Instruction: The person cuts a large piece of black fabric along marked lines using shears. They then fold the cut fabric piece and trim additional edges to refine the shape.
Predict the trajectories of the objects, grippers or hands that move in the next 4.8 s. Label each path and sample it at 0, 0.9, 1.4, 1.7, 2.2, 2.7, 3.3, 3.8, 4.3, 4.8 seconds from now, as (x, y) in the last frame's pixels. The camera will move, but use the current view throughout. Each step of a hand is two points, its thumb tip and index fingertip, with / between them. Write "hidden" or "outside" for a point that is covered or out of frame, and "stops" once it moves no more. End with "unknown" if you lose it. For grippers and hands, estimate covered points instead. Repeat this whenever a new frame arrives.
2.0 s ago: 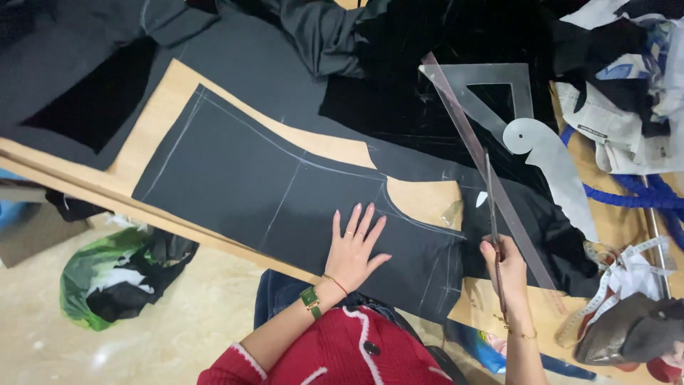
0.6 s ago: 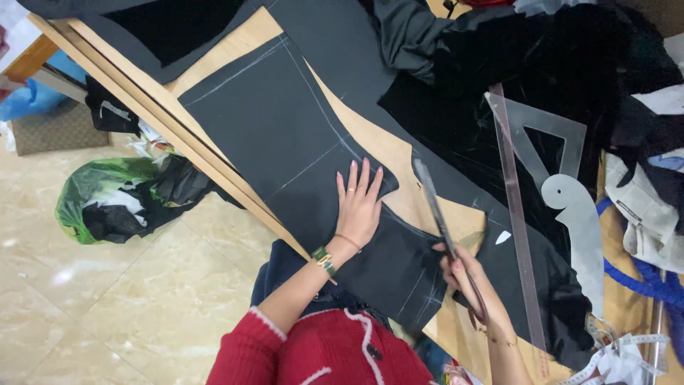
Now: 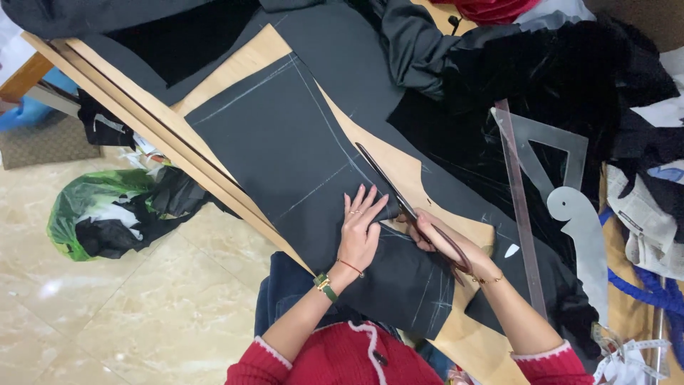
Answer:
large tailor's shears: (411, 214) (404, 210) (404, 213) (403, 212) (402, 214) (439, 219) (483, 253) (551, 289) (544, 282) (547, 284)
chalk-marked black fabric panel with straight hem: (318, 198) (314, 194) (313, 193) (314, 194) (313, 195) (319, 200) (313, 193) (330, 183) (340, 197) (342, 200)
left hand: (372, 220)/(389, 196) (369, 218)/(385, 193) (368, 219)/(385, 193) (369, 219)/(385, 193) (367, 219)/(384, 194) (404, 224)/(399, 200) (372, 174)/(360, 141) (416, 242)/(416, 209) (423, 231)/(419, 200) (260, 116)/(234, 95)
right hand: (417, 208)/(408, 236) (402, 206)/(398, 226) (401, 207)/(394, 227) (402, 208)/(394, 226) (402, 207)/(392, 226) (445, 223)/(427, 224) (481, 269)/(485, 263) (539, 300)/(567, 297) (533, 312)/(566, 297) (467, 295)/(486, 284)

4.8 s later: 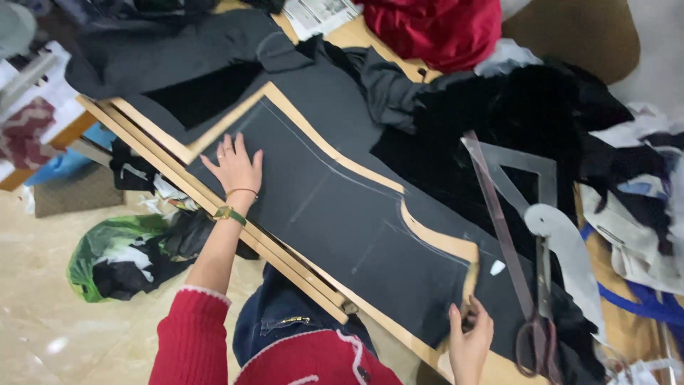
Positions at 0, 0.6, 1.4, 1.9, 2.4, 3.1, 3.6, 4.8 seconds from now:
chalk-marked black fabric panel with straight hem: (331, 219) (334, 213) (151, 11) (148, 22) (159, 25) (157, 24) (142, 5) (186, 119)
left hand: (262, 152)/(241, 136) (251, 134)/(242, 135) outside/(4, 14) (9, 21)/(13, 29) (26, 38)/(22, 57) (21, 32)/(20, 48) outside (39, 86)/(54, 89)
right hand: (456, 309)/(474, 298) (448, 292)/(469, 313) outside outside outside/(302, 3) (293, 2)/(300, 9) outside (348, 122)/(358, 128)

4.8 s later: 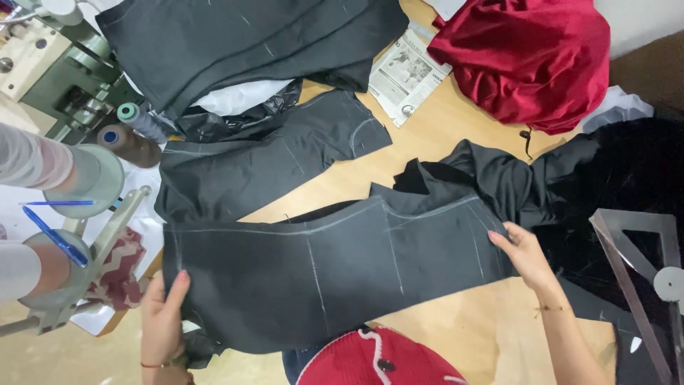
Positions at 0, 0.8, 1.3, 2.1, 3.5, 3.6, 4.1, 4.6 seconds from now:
chalk-marked black fabric panel with straight hem: (337, 273) (244, 168) (275, 160) (275, 160) (265, 161) (261, 156) (262, 158) (268, 155)
large black velvet fabric remnant: (561, 198) (561, 198) (561, 198) (561, 198) (571, 211) (571, 206) (554, 196) (554, 196)
left hand: (183, 272)/(190, 262) (116, 212)/(97, 220) (365, 254)/(349, 218) (436, 266)/(420, 232) (249, 224)/(249, 201) (246, 224)/(247, 204) (223, 153)/(208, 131) (227, 132)/(222, 132)
right hand: (491, 232)/(507, 241) (380, 105)/(384, 100) (502, 284)/(517, 270) outside (428, 208)/(433, 185) (444, 180)/(452, 158) (375, 112)/(385, 93) (364, 109)/(374, 96)

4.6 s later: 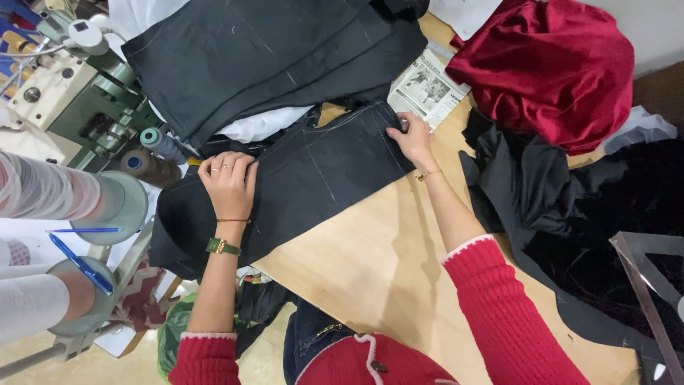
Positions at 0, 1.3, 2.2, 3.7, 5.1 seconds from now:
chalk-marked black fabric panel with straight hem: (294, 180) (352, 261) stops
chalk-marked black fabric panel with curved end: hidden (366, 214) (355, 200) (350, 200) (361, 199)
left hand: (256, 159)/(252, 160) (338, 233)/(347, 225) (362, 238)/(358, 213) (380, 215)/(388, 198) (366, 181)/(357, 186)
right hand: (387, 130)/(397, 117) (492, 273)/(496, 274) (399, 201)/(397, 188) (436, 288)/(444, 270) (382, 180)/(378, 176)

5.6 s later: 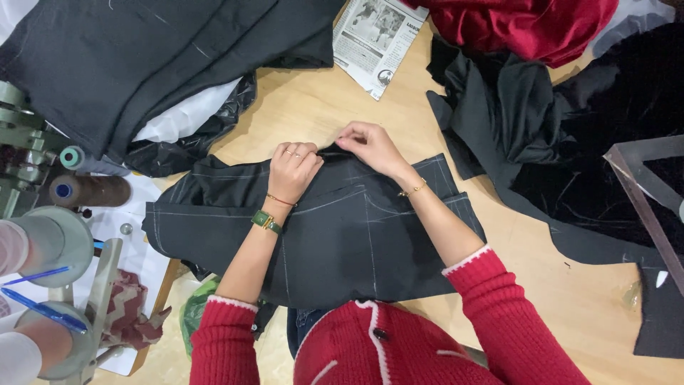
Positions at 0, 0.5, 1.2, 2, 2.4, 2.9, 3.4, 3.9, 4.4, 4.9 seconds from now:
large tailor's shears: outside outside outside outside outside outside outside outside (548, 252) (480, 227)
chalk-marked black fabric panel with straight hem: (326, 244) (326, 244) (326, 244) (326, 244) (326, 244) (326, 244) (332, 253) (328, 260) (318, 256) (305, 254)
chalk-marked black fabric panel with curved end: (324, 174) (325, 169) (330, 170) (317, 175) (317, 175) (317, 175) (317, 175) (317, 175) (302, 175) (294, 178)
left hand: (322, 154)/(315, 160) (326, 140)/(322, 123) (340, 140)/(328, 125) (352, 148)/(341, 120) (375, 171)/(365, 139) (405, 181)/(396, 148) (412, 203)/(408, 200) (413, 188)/(421, 172) (384, 220)/(393, 218) (356, 207)/(353, 214)
right hand: (336, 145)/(332, 139) (344, 128)/(342, 117) (351, 184)/(358, 146) (360, 195)/(373, 153) (423, 259)/(436, 224) (618, 299)/(654, 289) outside outside (546, 306)/(540, 290) (484, 240)/(442, 239)

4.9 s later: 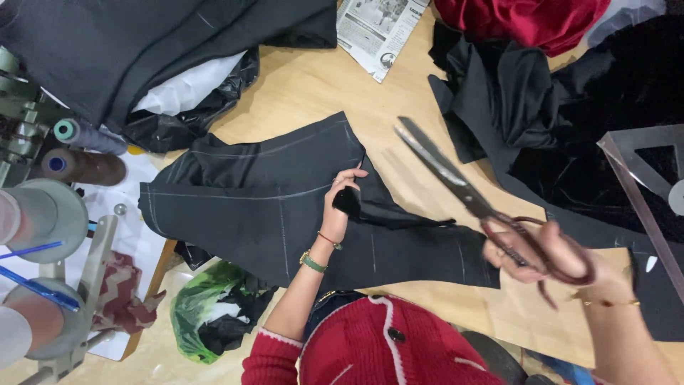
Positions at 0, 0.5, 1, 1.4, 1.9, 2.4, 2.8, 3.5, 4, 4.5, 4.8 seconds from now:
large tailor's shears: (484, 210) (410, 195) (412, 190) (412, 196) (403, 204) (397, 208) (395, 207) (391, 208) (390, 206) (462, 191) (465, 184)
left hand: (362, 189)/(359, 196) (336, 178)/(339, 193) (331, 178)/(335, 194) (331, 177)/(334, 194) (327, 177)/(333, 194) (325, 175)/(334, 196) (325, 176)/(336, 193) (323, 175)/(335, 193) (327, 176)/(335, 194) (410, 198)/(409, 157) (413, 171)/(406, 148)
right hand: (491, 219)/(447, 222) (432, 215)/(409, 200) (427, 201)/(408, 191) (421, 205)/(407, 195) (414, 213)/(399, 217) (409, 212)/(395, 221) (405, 215)/(393, 213) (395, 216)/(391, 205) (392, 211)/(388, 203) (466, 200)/(455, 187) (479, 199)/(459, 182)

